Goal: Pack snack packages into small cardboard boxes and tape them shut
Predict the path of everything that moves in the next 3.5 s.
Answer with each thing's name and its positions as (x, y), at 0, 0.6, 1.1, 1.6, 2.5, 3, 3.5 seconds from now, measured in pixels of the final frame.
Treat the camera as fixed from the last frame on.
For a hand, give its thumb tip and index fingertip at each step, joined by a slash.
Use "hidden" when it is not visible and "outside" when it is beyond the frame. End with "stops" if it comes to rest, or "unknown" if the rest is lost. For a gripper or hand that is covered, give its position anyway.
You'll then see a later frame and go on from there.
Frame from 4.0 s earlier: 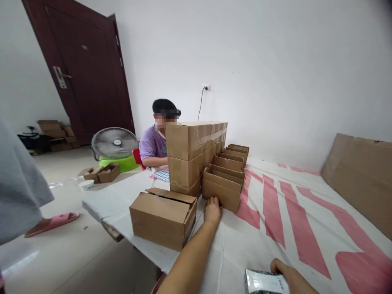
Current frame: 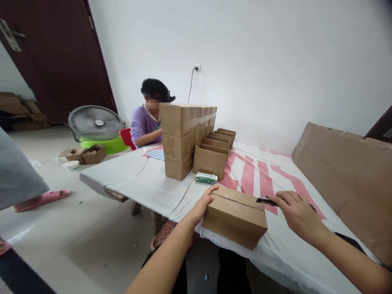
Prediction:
green utility knife: (282, 204) (291, 244) (291, 244) (291, 244) (291, 244) (293, 243) (285, 241)
right hand: (284, 206)/(269, 199) (266, 203)/(260, 202) (228, 199)/(228, 201) (227, 199)/(224, 200) (233, 185)/(232, 188) (301, 246)/(294, 247) (306, 285)/(294, 278)

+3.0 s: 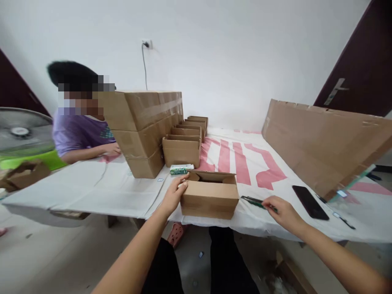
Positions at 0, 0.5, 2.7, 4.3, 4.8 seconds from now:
small brown cardboard box: (209, 195) hidden (211, 197) (211, 191) (199, 181)
white and yellow snack pouch: hidden hidden (207, 179) hidden (209, 204)
right hand: (266, 205)/(261, 206) (272, 231)/(264, 229) (219, 177)/(214, 172) unknown

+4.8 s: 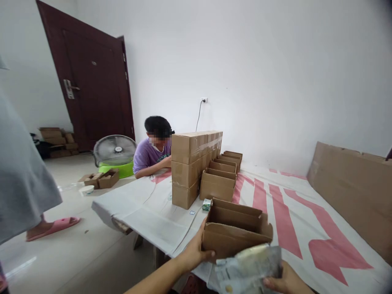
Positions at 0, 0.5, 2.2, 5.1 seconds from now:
small brown cardboard box: (236, 230) (209, 204) (208, 198) (210, 198)
white and yellow snack pouch: (248, 270) (212, 226) (214, 229) (214, 229)
left hand: (218, 263)/(216, 223) (192, 213)/(185, 201) (193, 207)/(181, 203) (194, 206)/(188, 202)
right hand: (268, 282)/(256, 265) (220, 233)/(225, 220) (224, 192)/(232, 180) unknown

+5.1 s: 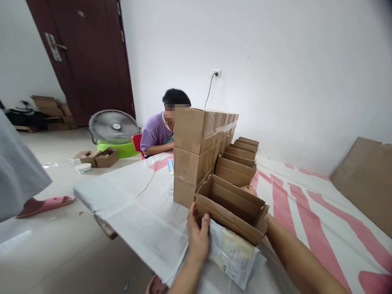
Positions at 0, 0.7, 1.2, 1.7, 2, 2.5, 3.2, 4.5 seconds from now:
small brown cardboard box: (231, 210) (231, 209) (237, 194) (233, 196) stops
white and yellow snack pouch: (234, 254) (230, 248) (227, 232) (231, 231) (233, 230) (224, 211) stops
small brown cardboard box: hidden hidden (162, 215) (162, 215) (162, 215) (162, 215) (156, 207) (261, 277)
left hand: (204, 213)/(194, 204) (202, 213)/(197, 205) (213, 219)/(201, 208) (212, 225)/(206, 207) (214, 225)/(208, 206) (218, 240)/(223, 231) (168, 231)/(170, 220) (231, 265)/(227, 221)

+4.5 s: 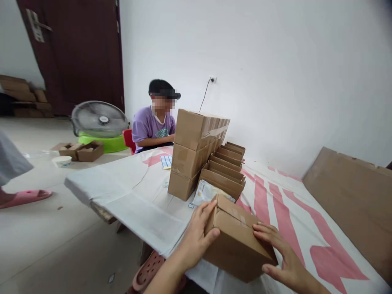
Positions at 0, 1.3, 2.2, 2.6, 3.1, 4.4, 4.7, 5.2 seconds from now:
green utility knife: hidden hidden hidden hidden hidden hidden (321, 278) (310, 242)
small brown cardboard box: (238, 238) (255, 253) (253, 254) (252, 254) (252, 256) (257, 261) stops
left hand: (217, 227)/(215, 201) (236, 242)/(235, 225) (232, 236)/(234, 221) (231, 236)/(234, 222) (231, 236)/(234, 223) (229, 236)/(232, 221) stops
right hand: (260, 265)/(253, 234) outside/(252, 237) (263, 282)/(255, 241) (262, 282)/(254, 241) (262, 284)/(256, 244) outside/(291, 284) (313, 273)/(306, 266) (302, 238)/(297, 231)

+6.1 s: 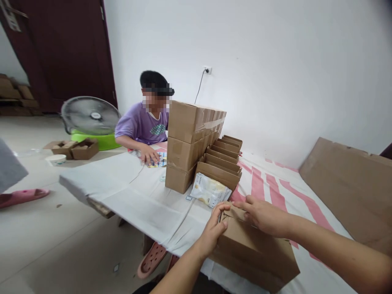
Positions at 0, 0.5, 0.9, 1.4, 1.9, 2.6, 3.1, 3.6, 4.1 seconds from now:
green utility knife: (248, 210) (238, 213) (242, 217) (267, 226) (280, 231) outside outside outside outside
right hand: (245, 214)/(235, 206) (236, 215)/(232, 214) (238, 218)/(234, 218) (261, 228)/(255, 226) (272, 231)/(264, 231) (322, 278)/(308, 269) (308, 270)/(300, 264) outside (302, 240)/(302, 248)

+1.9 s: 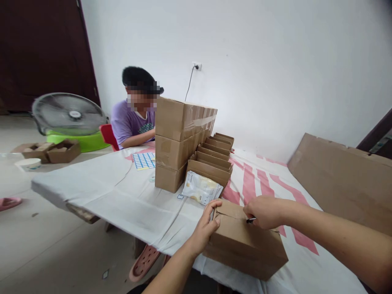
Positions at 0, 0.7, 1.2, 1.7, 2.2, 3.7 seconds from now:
green utility knife: (257, 219) (349, 278) (334, 276) (328, 278) stops
small brown cardboard box: (244, 239) (245, 235) (242, 235) (246, 237) (246, 238) (255, 234)
left hand: (218, 219)/(220, 204) (218, 217)/(219, 203) (217, 216)/(218, 202) (218, 217)/(220, 203) (219, 217)/(218, 199) (225, 233)/(226, 226)
right hand: (260, 223)/(253, 223) (306, 262)/(295, 256) (295, 257)/(287, 251) (302, 291)/(296, 292) (287, 229)/(287, 236) (276, 245)/(267, 202)

